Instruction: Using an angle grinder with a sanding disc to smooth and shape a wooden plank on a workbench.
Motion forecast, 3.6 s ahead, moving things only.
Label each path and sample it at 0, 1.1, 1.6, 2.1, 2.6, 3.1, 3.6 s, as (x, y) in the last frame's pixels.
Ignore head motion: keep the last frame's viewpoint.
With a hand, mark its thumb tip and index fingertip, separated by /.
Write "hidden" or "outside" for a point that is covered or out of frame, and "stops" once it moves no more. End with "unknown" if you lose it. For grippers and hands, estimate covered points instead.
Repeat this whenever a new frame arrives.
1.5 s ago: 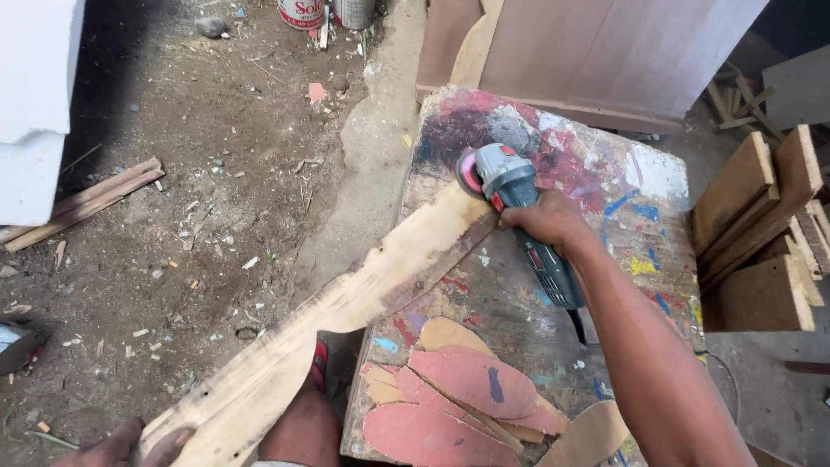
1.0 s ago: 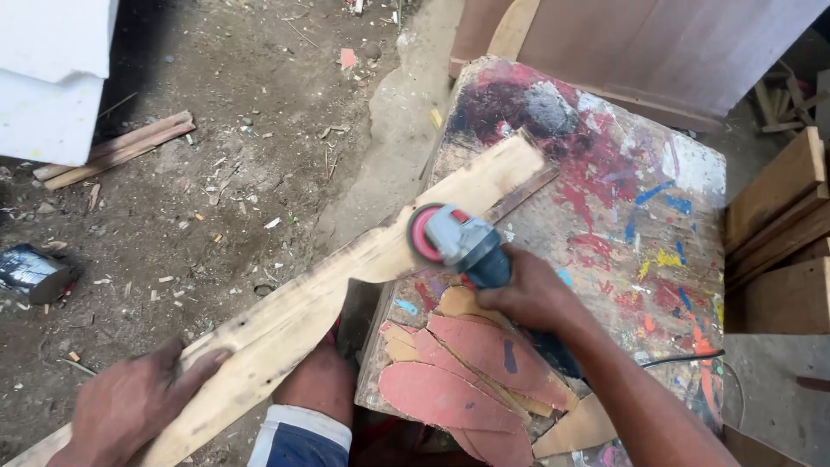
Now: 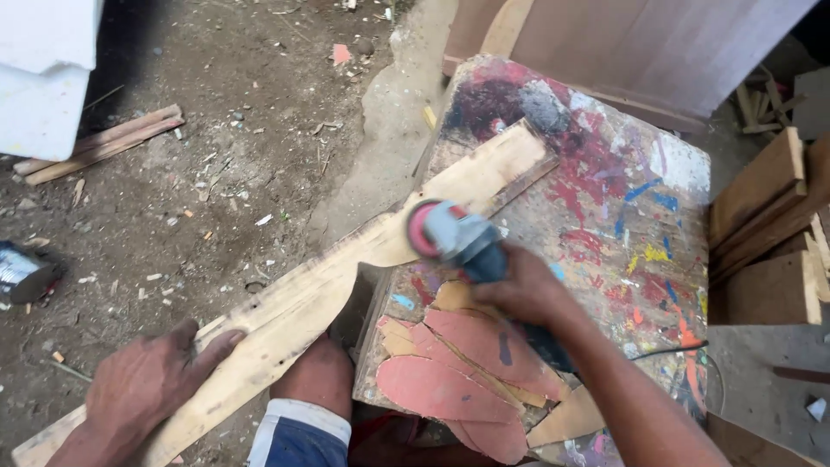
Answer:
blue-grey angle grinder with pink sanding disc: (492, 270) (577, 213) (597, 199) (566, 202) (570, 217) (534, 237) (493, 253)
left hand: (236, 335)/(191, 359) (220, 337)/(175, 354) unknown
right hand: (477, 295)/(479, 265) (559, 210)/(587, 193) (574, 198)/(589, 192) (549, 206)/(561, 194) (550, 222)/(560, 210) (515, 252)/(524, 236) (483, 273)/(489, 249)

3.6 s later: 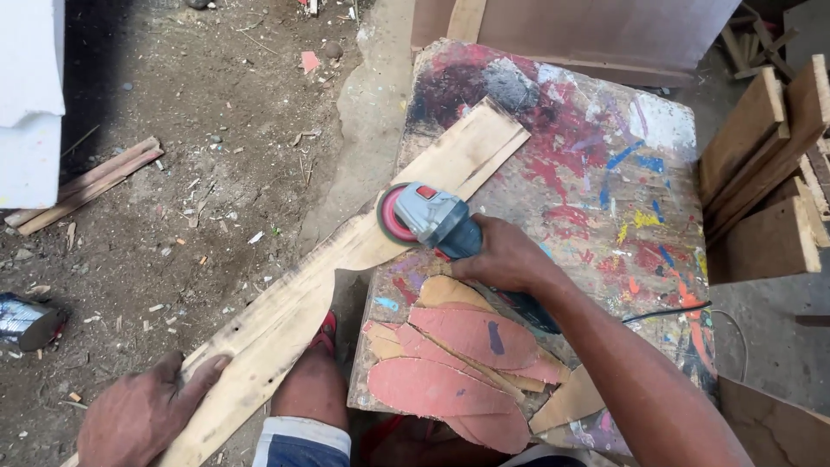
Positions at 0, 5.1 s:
left hand: (221, 358)/(182, 387) (211, 377)/(173, 397)

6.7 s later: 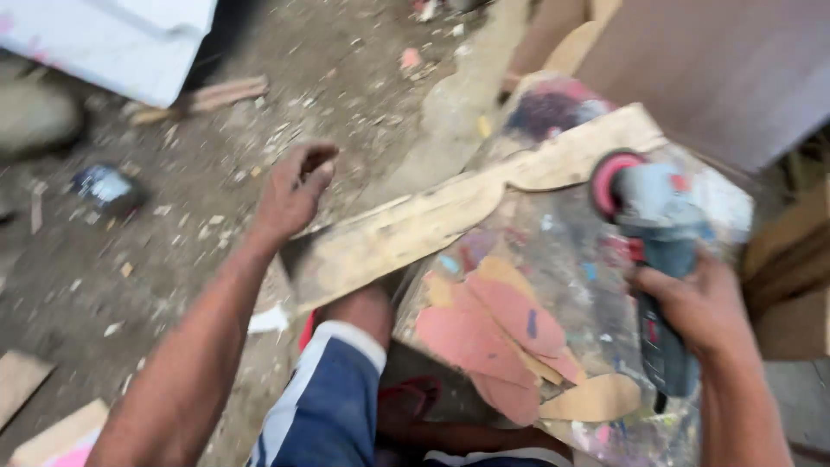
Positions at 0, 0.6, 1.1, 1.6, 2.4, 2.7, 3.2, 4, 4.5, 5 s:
blue-grey angle grinder with pink sanding disc: (667, 266) (674, 284) (714, 313) (724, 316) (574, 275) (572, 263) (580, 248) (574, 248) (563, 264) (569, 255)
long pale wooden plank with curved edge: (477, 192) (473, 195) (507, 124) outside (315, 232) (314, 245) stops
left hand: (328, 168)/(334, 151) (441, 210)/(426, 181) (510, 152)/(458, 146) (291, 38)/outside (345, 233)/(335, 216) (344, 241)/(332, 228) (343, 238)/(332, 225) (339, 239)/(330, 226) stops
right hand: (630, 273)/(643, 260) (640, 293)/(656, 287) (672, 318)/(689, 313) (689, 313)/(705, 308) (557, 292)/(557, 270) (553, 274)/(558, 256) (556, 258)/(559, 242) (551, 256)/(555, 244) (546, 277)/(550, 257) (551, 270)/(557, 251)

